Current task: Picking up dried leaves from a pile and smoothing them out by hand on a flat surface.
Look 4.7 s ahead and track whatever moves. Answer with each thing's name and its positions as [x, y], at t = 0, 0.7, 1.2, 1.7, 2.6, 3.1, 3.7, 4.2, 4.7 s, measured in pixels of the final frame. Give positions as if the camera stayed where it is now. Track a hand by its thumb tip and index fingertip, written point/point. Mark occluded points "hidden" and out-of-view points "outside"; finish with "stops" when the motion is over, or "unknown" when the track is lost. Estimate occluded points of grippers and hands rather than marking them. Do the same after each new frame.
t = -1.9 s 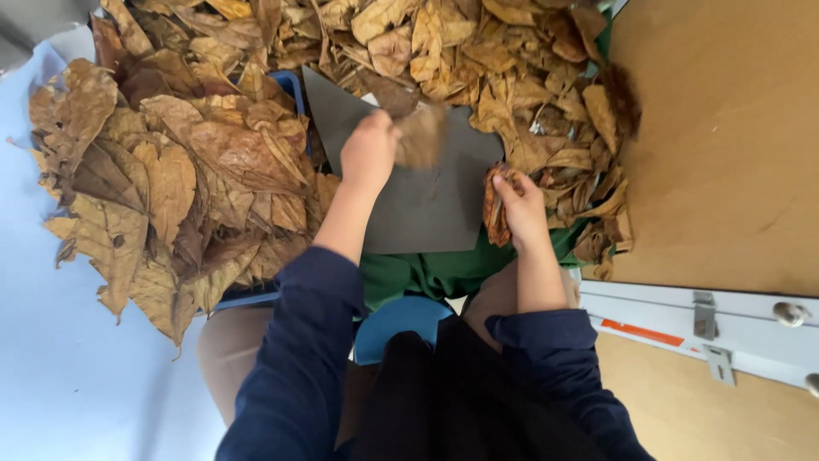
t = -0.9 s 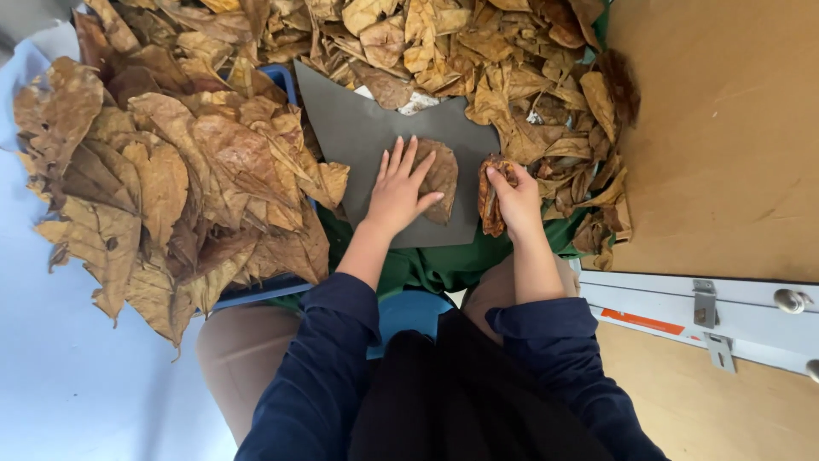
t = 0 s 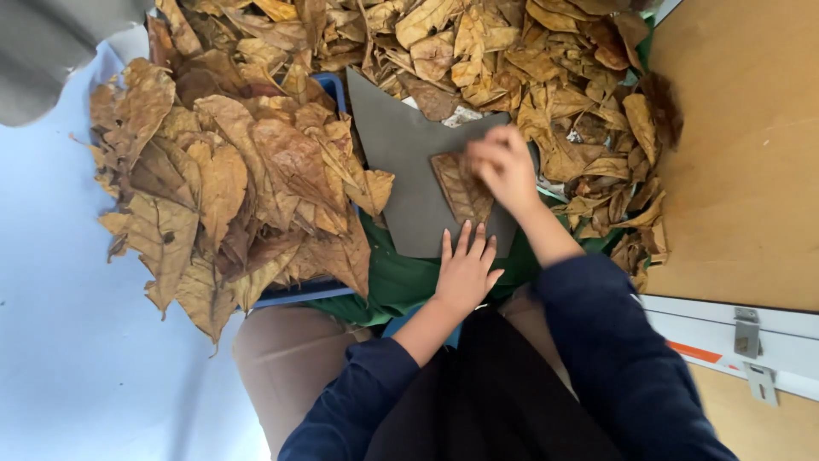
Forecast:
crumpled brown wiping rag: [476, 160] [475, 184] [459, 135] [546, 204] [442, 158] [453, 201] [455, 209] [485, 163] [522, 238]
broad reddish-brown dried leaf: [461, 187] [460, 185] [456, 175] [495, 148] [447, 184] [454, 166] [454, 165] [455, 176] [460, 176]
left hand: [501, 270]/[494, 238] [501, 268]/[493, 239] [497, 222]/[489, 217] [486, 183]/[481, 174] [482, 264]/[472, 225] [479, 259]/[469, 225] [477, 257]/[469, 223] [451, 194]/[441, 174] [448, 183]/[431, 142]
right hand: [474, 159]/[466, 150] [474, 181]/[459, 176] [455, 130]/[455, 122] [555, 184]/[565, 172] [446, 161]/[442, 154] [457, 204]/[452, 192] [449, 205]/[445, 193] [479, 153]/[486, 142] [504, 215]/[507, 209]

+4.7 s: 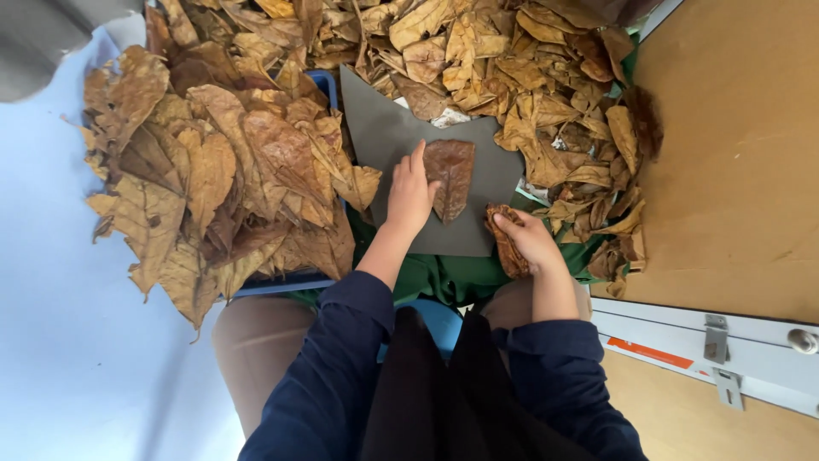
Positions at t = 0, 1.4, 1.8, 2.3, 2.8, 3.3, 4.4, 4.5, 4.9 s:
crumpled brown wiping rag: [507, 239] [459, 210] [460, 216] [450, 218] [439, 216] hidden [464, 219] [490, 220] [506, 227]
broad reddish-brown dried leaf: [449, 177] [434, 173] [437, 173] [261, 106] [84, 161] stops
yellow oval dried leaf: hidden hidden hidden hidden hidden hidden [410, 102] [423, 133] [448, 197]
left hand: [438, 182]/[422, 141] [307, 164]/[281, 133] [426, 194]/[401, 161] [255, 123]/[206, 91] [397, 93]/[391, 58] [539, 35]/[572, 3] [391, 126]/[390, 135] [400, 154]/[402, 163] [435, 227]/[426, 211]
right hand: [490, 216]/[493, 211] [454, 217]/[459, 201] [458, 224]/[459, 204] [446, 221]/[446, 203] [439, 224]/[443, 206] [451, 202]/[455, 203] [463, 224]/[465, 203] [488, 217]/[492, 198] [504, 209]/[516, 195]

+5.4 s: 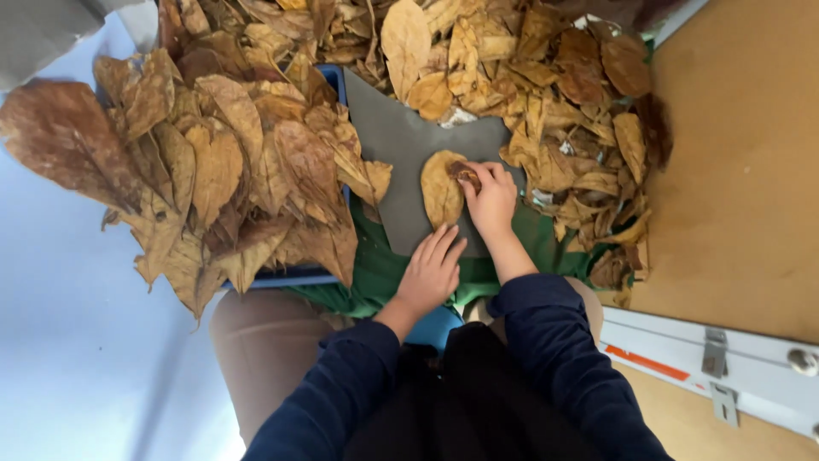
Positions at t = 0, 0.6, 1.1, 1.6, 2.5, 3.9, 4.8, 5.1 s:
crumpled brown wiping rag: [466, 175] [443, 139] [445, 189] [439, 232] [550, 185] [459, 204] [448, 191] [463, 144]
left hand: [456, 261]/[462, 234] [450, 264]/[449, 228] [449, 265]/[447, 230] [449, 266]/[446, 235] [450, 258]/[449, 227] [440, 212]/[423, 196] [469, 263]/[470, 233] [464, 262]/[471, 232]
right hand: [463, 183]/[468, 166] [445, 148]/[439, 141] [447, 196]/[439, 187] [445, 230]/[435, 217] [551, 180]/[551, 169] [462, 206]/[451, 187] [448, 193]/[444, 186] [457, 149]/[458, 137]

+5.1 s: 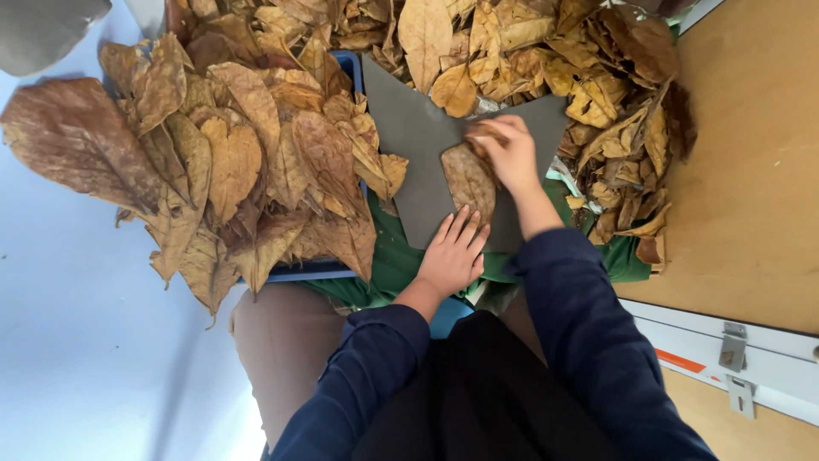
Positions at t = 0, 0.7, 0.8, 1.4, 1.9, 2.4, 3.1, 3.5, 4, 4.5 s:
crumpled brown wiping rag: [481, 136] [484, 142] [481, 183] [472, 193] [523, 189] [520, 205] [525, 201] [527, 198] [532, 192] [523, 199]
yellow oval dried leaf: [468, 182] [470, 182] [467, 179] [466, 173] [470, 176] [375, 130] [293, 84] stops
pointed tan dried leaf: [425, 38] [425, 38] [425, 38] [425, 38] [425, 38] [425, 38] [425, 38] [425, 38] outside [473, 173]
left hand: [481, 257]/[489, 226] [480, 255]/[487, 226] [481, 254]/[487, 226] [481, 252]/[486, 225] [481, 205]/[461, 182] [386, 162]/[379, 122] [404, 178]/[396, 151] [431, 130]/[415, 115] [431, 28]/[408, 23] [473, 219]/[458, 186]
right hand: [475, 141]/[476, 129] [476, 148]/[476, 136] [476, 180]/[470, 171] [473, 182]/[465, 173] [521, 175]/[527, 161] [515, 192]/[520, 176] [519, 184]/[525, 169] [521, 181]/[527, 165] [531, 176]/[531, 162] [515, 187]/[522, 168]

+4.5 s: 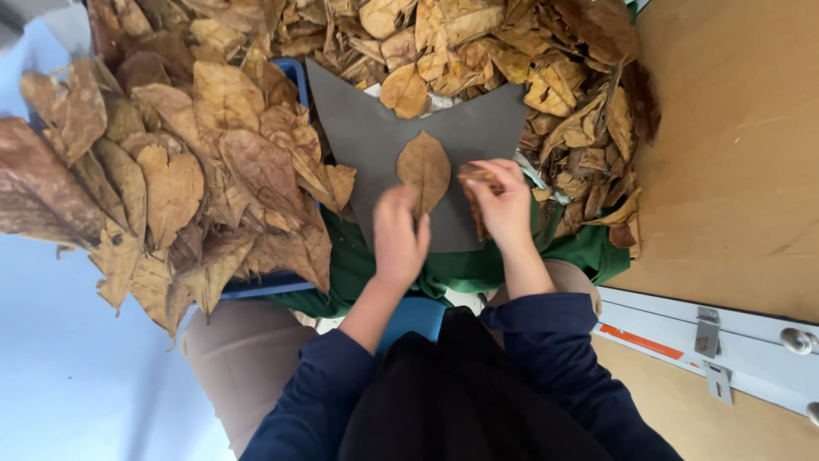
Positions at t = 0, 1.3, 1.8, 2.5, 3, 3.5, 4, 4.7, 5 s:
crumpled brown wiping rag: [477, 195] [426, 137] [419, 131] [485, 194] [428, 202] [442, 180] [446, 131] [483, 188] [483, 227]
pointed tan dried leaf: [424, 172] [420, 174] [417, 171] [437, 175] [440, 164] [433, 173] [438, 176] [441, 170] [429, 165]
left hand: [429, 219]/[408, 186] [441, 249]/[439, 221] [438, 228]/[434, 214] [420, 196]/[410, 190] [450, 257]/[448, 229] [449, 259]/[449, 228] [449, 258]/[450, 225] [441, 202]/[419, 171] [432, 194]/[433, 175]
right hand: [469, 183]/[473, 164] [420, 143]/[416, 131] [417, 133]/[417, 122] [477, 172]/[481, 163] [432, 204]/[422, 193] [429, 180]/[426, 172] [442, 136]/[439, 124] [477, 169]/[480, 156] [476, 215]/[477, 201]

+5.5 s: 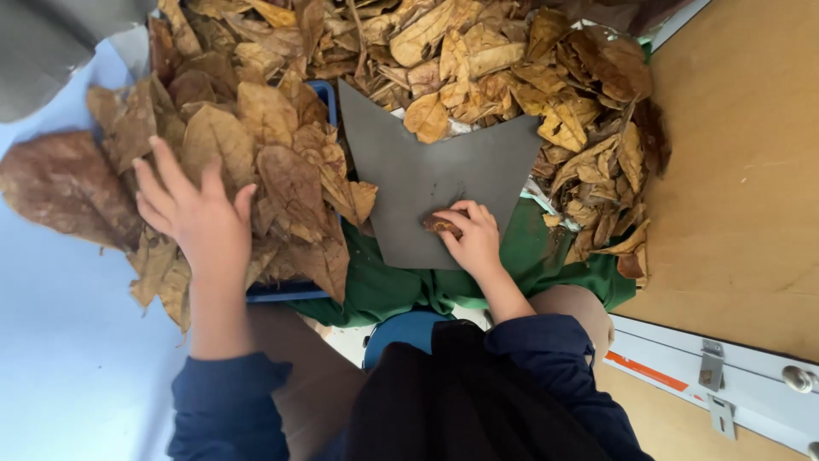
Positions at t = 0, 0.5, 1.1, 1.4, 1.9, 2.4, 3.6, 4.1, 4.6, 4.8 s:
crumpled brown wiping rag: [442, 224] [442, 217] [451, 208] [494, 213] [476, 221] [452, 231] [449, 162] [443, 166] [446, 197] [455, 173]
small round orange-tan dried leaf: [426, 118] [437, 116] [417, 110] [433, 208] [431, 199] [435, 198] [437, 197] [436, 201] [435, 200] [438, 192]
left hand: [261, 187]/[224, 159] [439, 108]/[431, 92] [408, 96]/[403, 93] [442, 232]/[442, 230] [435, 227]/[441, 221] [453, 263]/[439, 227] [454, 264]/[439, 227] [454, 266]/[441, 230] [455, 264]/[441, 230] [440, 235]/[436, 221]
right hand: [444, 225]/[437, 214] [442, 225]/[440, 209] [451, 214]/[450, 200] [493, 199]/[499, 184] [472, 216]/[474, 200] [456, 230]/[446, 219] [444, 165]/[440, 154] [442, 172]/[440, 161] [445, 202]/[439, 191] [450, 176]/[451, 164]

